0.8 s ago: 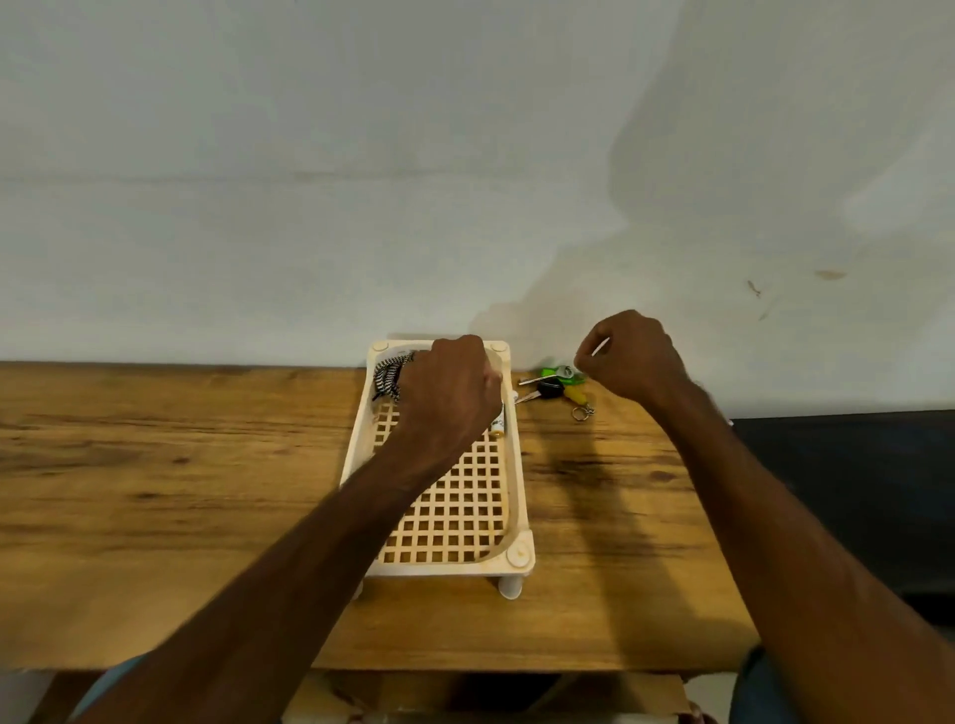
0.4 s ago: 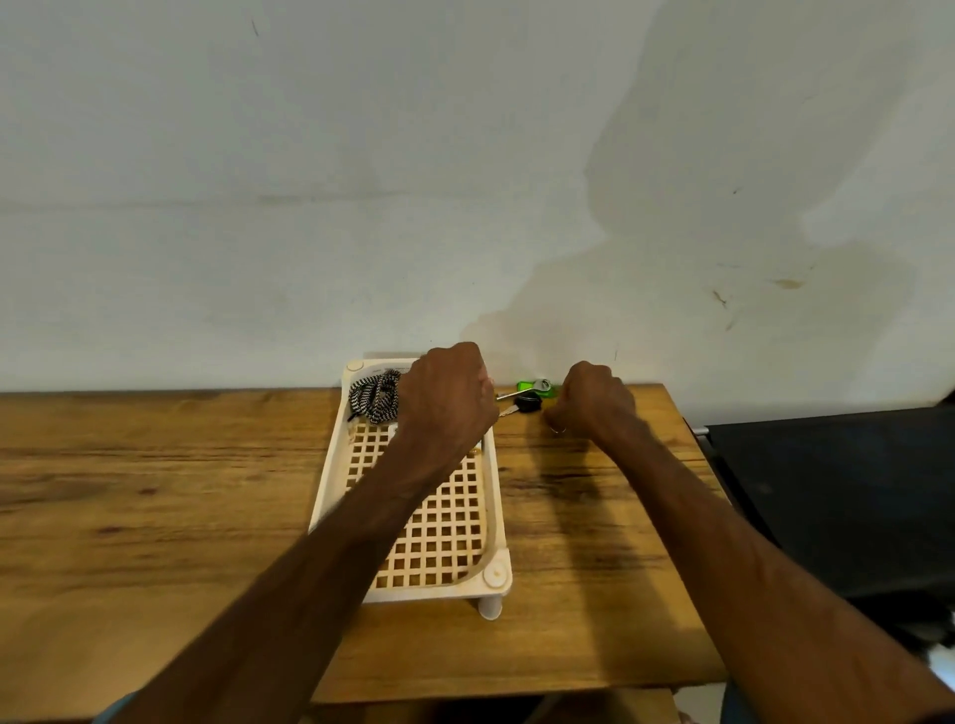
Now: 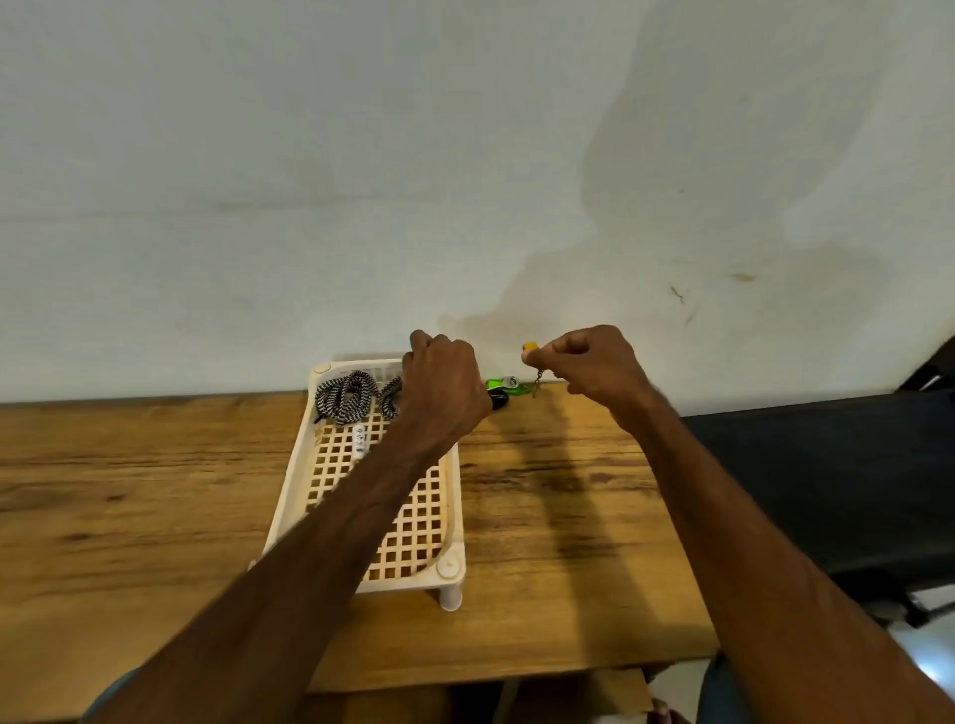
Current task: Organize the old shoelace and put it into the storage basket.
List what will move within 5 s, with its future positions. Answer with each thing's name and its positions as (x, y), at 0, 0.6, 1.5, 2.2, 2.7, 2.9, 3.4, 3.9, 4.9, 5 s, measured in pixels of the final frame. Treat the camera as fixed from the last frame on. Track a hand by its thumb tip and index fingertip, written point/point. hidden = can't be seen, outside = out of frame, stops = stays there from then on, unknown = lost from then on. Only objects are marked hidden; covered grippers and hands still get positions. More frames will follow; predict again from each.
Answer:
yellow-headed key with ring: (533, 355) (577, 362) (427, 408) (412, 434) hidden hidden hidden (412, 438) stops
black-headed key: (498, 399) (503, 400) (380, 421) (380, 428) stops
key with green tag: (507, 385) (507, 385) (507, 385) (507, 385) (507, 385) (507, 385) (495, 389) (523, 403) (538, 409) (524, 401)
small white cable: hidden hidden hidden hidden hidden hidden hidden (462, 413) (504, 365) (491, 358)
left hand: (476, 380)/(469, 371) (478, 404)/(477, 388) (377, 445)/(362, 440) (386, 429)/(366, 435) (478, 382)/(463, 390) (473, 361)/(461, 373) (473, 360)/(466, 343) (464, 364)/(460, 366) (501, 357)/(490, 371) (492, 349)/(485, 373)
right hand: (526, 349)/(540, 363) (573, 358)/(580, 370) (420, 419)/(426, 400) (399, 412)/(409, 405) (508, 386)/(506, 384) (549, 386)/(542, 380) (492, 396)/(483, 382) (529, 363)/(526, 365) (549, 372)/(552, 357) (535, 366)/(537, 351)

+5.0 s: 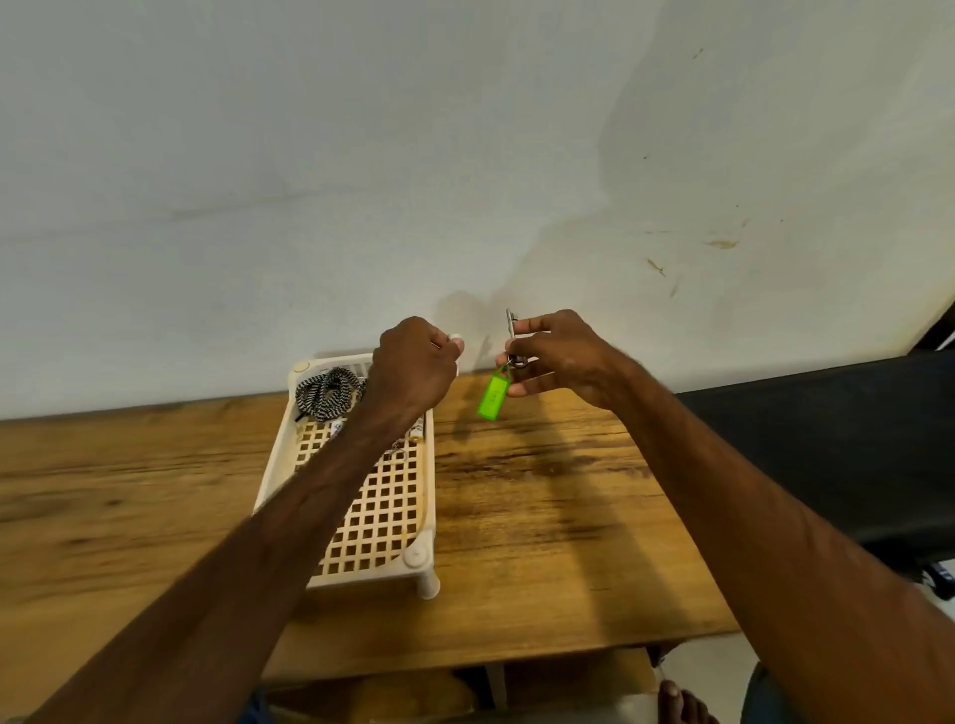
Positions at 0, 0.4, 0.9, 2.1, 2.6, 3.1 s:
key with green tag: (497, 387) (393, 402) (357, 466) (281, 529) (303, 524) (322, 534)
small white cable: (458, 345) (388, 391) (332, 459) (330, 433) (341, 432) (344, 431)
left hand: (460, 336)/(455, 361) (396, 373)/(392, 371) (348, 441)/(333, 438) (345, 467)/(307, 448) (349, 452)/(320, 460) (353, 455)/(324, 455)
right hand: (505, 350)/(510, 335) (417, 369)/(426, 351) (403, 429)/(402, 415) (349, 454)/(351, 455) (345, 467)/(352, 466) (363, 473)/(356, 470)

